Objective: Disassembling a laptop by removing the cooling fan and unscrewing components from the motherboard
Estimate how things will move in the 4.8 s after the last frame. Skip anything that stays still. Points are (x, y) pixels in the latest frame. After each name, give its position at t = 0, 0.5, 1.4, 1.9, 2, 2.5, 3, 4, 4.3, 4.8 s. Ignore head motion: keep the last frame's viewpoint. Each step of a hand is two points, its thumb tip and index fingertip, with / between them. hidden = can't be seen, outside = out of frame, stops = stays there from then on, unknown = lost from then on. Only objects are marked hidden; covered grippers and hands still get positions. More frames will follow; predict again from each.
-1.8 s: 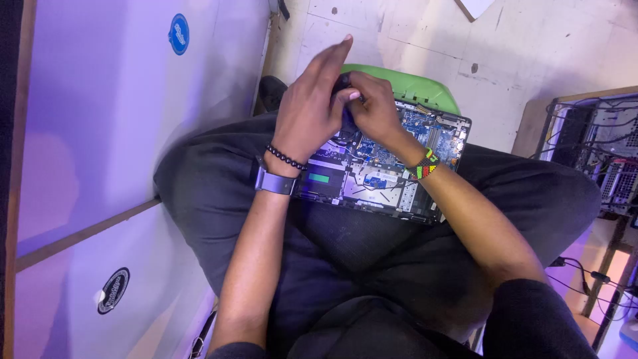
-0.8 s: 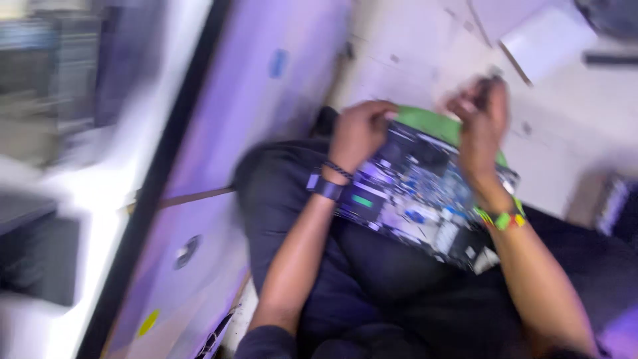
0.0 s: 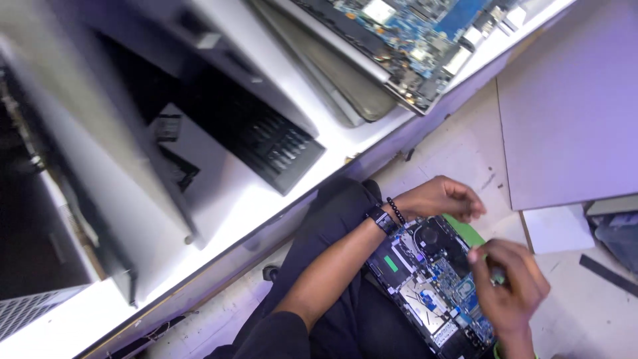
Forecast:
open laptop with exposed blue motherboard: (439, 284) (439, 284) (459, 280) (453, 278) (454, 278) (452, 277) (467, 278) (445, 279) stops
black precision screwdriver: (496, 274) (241, 252) (442, 260) (489, 262) (499, 264) (517, 268) (522, 269) hidden hidden (495, 225)
laptop cooling fan: (430, 237) (430, 237) (435, 239) (439, 240) (439, 241) (439, 240) (454, 239) (452, 231) (459, 227) (464, 219)
left hand: (476, 209)/(484, 211) (471, 175)/(473, 177) (441, 245)/(448, 232) (427, 247)/(453, 229) (427, 247)/(450, 228) (428, 248)/(452, 229) (454, 255)/(473, 227) (462, 247)/(474, 214) (475, 231)/(483, 214) (445, 211)/(457, 207)
right hand: (472, 251)/(478, 252) (256, 223)/(222, 212) (516, 250)/(516, 245) (490, 263)/(492, 252) (500, 261)/(501, 252) (514, 262)/(515, 256) (519, 261)/(521, 255) (464, 254)/(466, 242) (481, 249)/(475, 239) (482, 227)/(483, 225)

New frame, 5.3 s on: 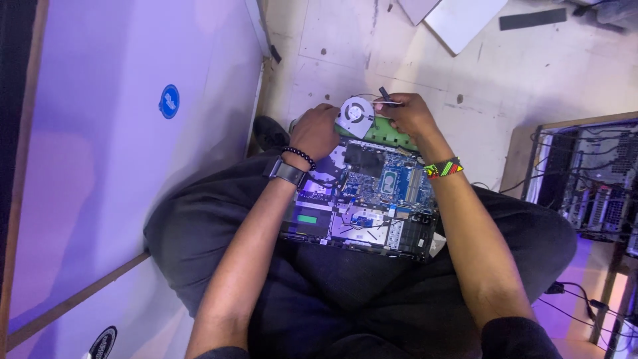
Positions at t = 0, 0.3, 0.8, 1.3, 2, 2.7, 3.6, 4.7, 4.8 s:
black precision screwdriver: (387, 97) (424, 96) (443, 125) (447, 117) (451, 114) (456, 115) (429, 116) (391, 127) (403, 120)
laptop cooling fan: (356, 115) (356, 118) (359, 120) (359, 118) (340, 111) (320, 114) (349, 120) (354, 125) (354, 122)
left hand: (331, 131)/(340, 112) (334, 126)/(343, 108) (347, 116)/(348, 97) (355, 131)/(356, 115) (331, 116)/(339, 101) (315, 109)/(311, 108) (337, 119)/(361, 94) (350, 135)/(360, 104) (349, 125)/(356, 96)
right hand: (376, 109)/(376, 102) (417, 113)/(418, 94) (430, 130)/(434, 115) (435, 120)/(437, 109) (439, 115)/(440, 106) (443, 115)/(445, 107) (423, 123)/(423, 111) (392, 139)/(391, 132) (401, 131)/(402, 123)

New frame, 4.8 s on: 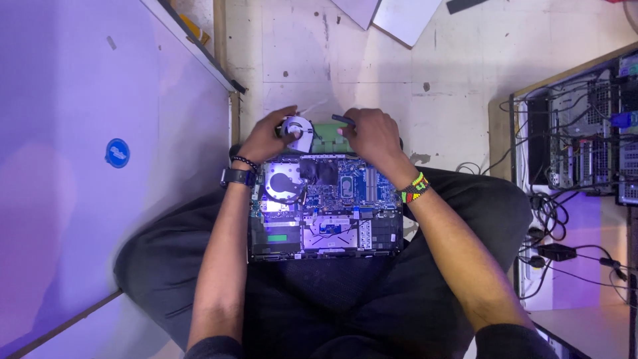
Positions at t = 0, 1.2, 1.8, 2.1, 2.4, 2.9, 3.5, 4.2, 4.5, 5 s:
open laptop with exposed blue motherboard: (325, 206) (330, 195) (327, 209) (331, 209) (329, 208) (327, 211) (324, 212) (322, 199) (313, 208) (310, 195)
black precision screwdriver: (344, 121) (327, 136) (328, 132) (332, 133) (333, 133) (338, 129) (376, 128) (392, 151) (393, 165) (396, 188)
laptop cooling fan: (298, 134) (297, 129) (286, 123) (286, 131) (280, 133) (274, 135) (265, 133) stops
left hand: (296, 137)/(297, 109) (294, 116)/(296, 104) (274, 120)/(272, 108) (278, 122)/(271, 132) (280, 132)/(270, 141) (281, 138)/(269, 128) (276, 203)/(248, 177) (274, 184)/(250, 164) (269, 183)/(250, 161) (315, 211)/(318, 191)
right hand: (343, 132)/(345, 124) (329, 143)/(328, 136) (325, 146)/(330, 130) (331, 147)/(334, 130) (330, 146)/(335, 132) (335, 141)/(339, 126) (376, 135)/(377, 132) (392, 160)/(400, 160) (385, 165)/(380, 151) (381, 179)/(371, 186)

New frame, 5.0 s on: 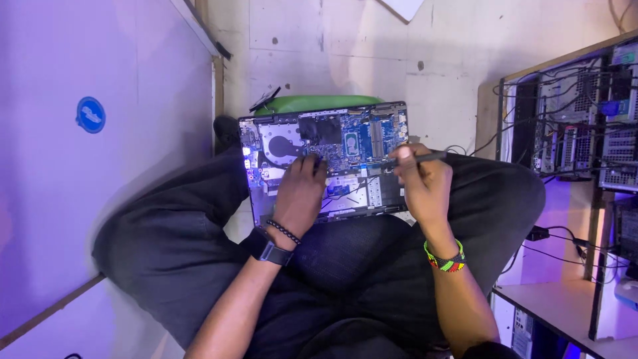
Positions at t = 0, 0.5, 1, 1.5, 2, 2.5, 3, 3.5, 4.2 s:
black precision screwdriver: (419, 159) (352, 154) (363, 153) (363, 153) (349, 158) (342, 155) (396, 135) (387, 123) (410, 104)
left hand: (321, 185)/(325, 164) (312, 181)/(316, 156) (315, 184)/(317, 171) (274, 185)/(282, 155) (247, 158)/(237, 134) (240, 148)/(236, 132) (287, 163)/(288, 141) (291, 147)/(291, 135) (296, 155)/(299, 148)
right hand: (404, 149)/(391, 157) (338, 156)/(336, 147) (350, 154)/(349, 157) (350, 153)/(346, 155) (335, 161)/(334, 162) (332, 170)/(331, 163) (378, 144)/(384, 122) (370, 136)/(391, 97) (389, 116)/(410, 91)

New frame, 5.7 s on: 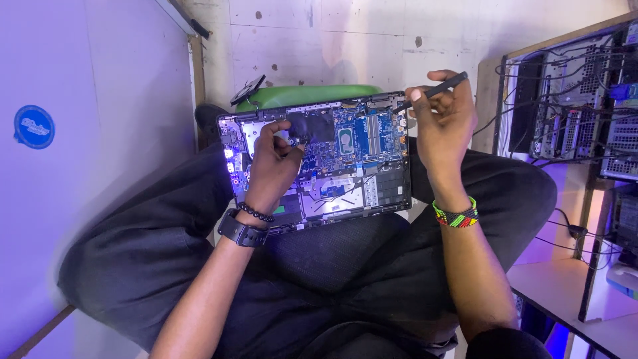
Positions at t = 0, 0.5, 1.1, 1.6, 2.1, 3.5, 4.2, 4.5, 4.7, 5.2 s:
black precision screwdriver: (434, 91) (455, 105) (450, 107) (448, 108) (447, 108) (436, 109) (429, 110) (421, 112) stops
left hand: (300, 149)/(289, 128) (306, 137)/(306, 119) (365, 205)/(373, 171) (362, 208)/(375, 183) (361, 210)/(377, 188) (325, 190)/(322, 170) (329, 208)/(331, 188) (333, 208)/(338, 187) (332, 202)/(343, 178) (311, 175)/(316, 153)
right hand: (416, 93)/(430, 78) (434, 106)/(446, 95) (426, 111)/(437, 98) (427, 110)/(437, 99) (425, 109)/(434, 100) (416, 111)/(424, 100) (407, 111)/(416, 101) (402, 114)/(409, 104) (402, 116)/(407, 105) (405, 114)/(413, 103)

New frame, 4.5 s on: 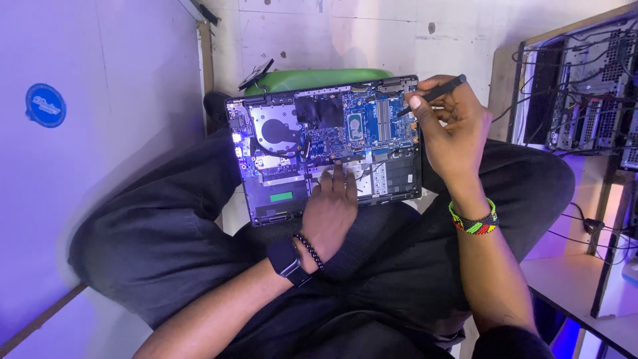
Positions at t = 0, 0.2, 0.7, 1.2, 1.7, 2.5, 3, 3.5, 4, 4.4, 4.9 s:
open laptop with exposed blue motherboard: (327, 150) (326, 149) (330, 148) (331, 147) (331, 150) (341, 159) (336, 154) (339, 151) (333, 144) stops
black precision screwdriver: (435, 94) (433, 94) (438, 93) (438, 94) (436, 94) (430, 101) (485, 78) (463, 96) (450, 93) stops
left hand: (342, 195)/(347, 174) (341, 189)/(352, 165) (320, 161)/(325, 138) (282, 152)/(288, 136) (301, 144)/(299, 135) (326, 140)/(315, 135) (313, 133)/(306, 123) (341, 147)/(341, 132) (349, 162)/(355, 149) stops
right hand: (415, 96)/(423, 86) (415, 98)/(421, 87) (418, 97)/(427, 85) (418, 98)/(427, 87) (412, 103)/(422, 92) (412, 108)/(419, 98) (460, 84)/(474, 74) (453, 95)/(461, 93) (435, 90)/(441, 92) stops

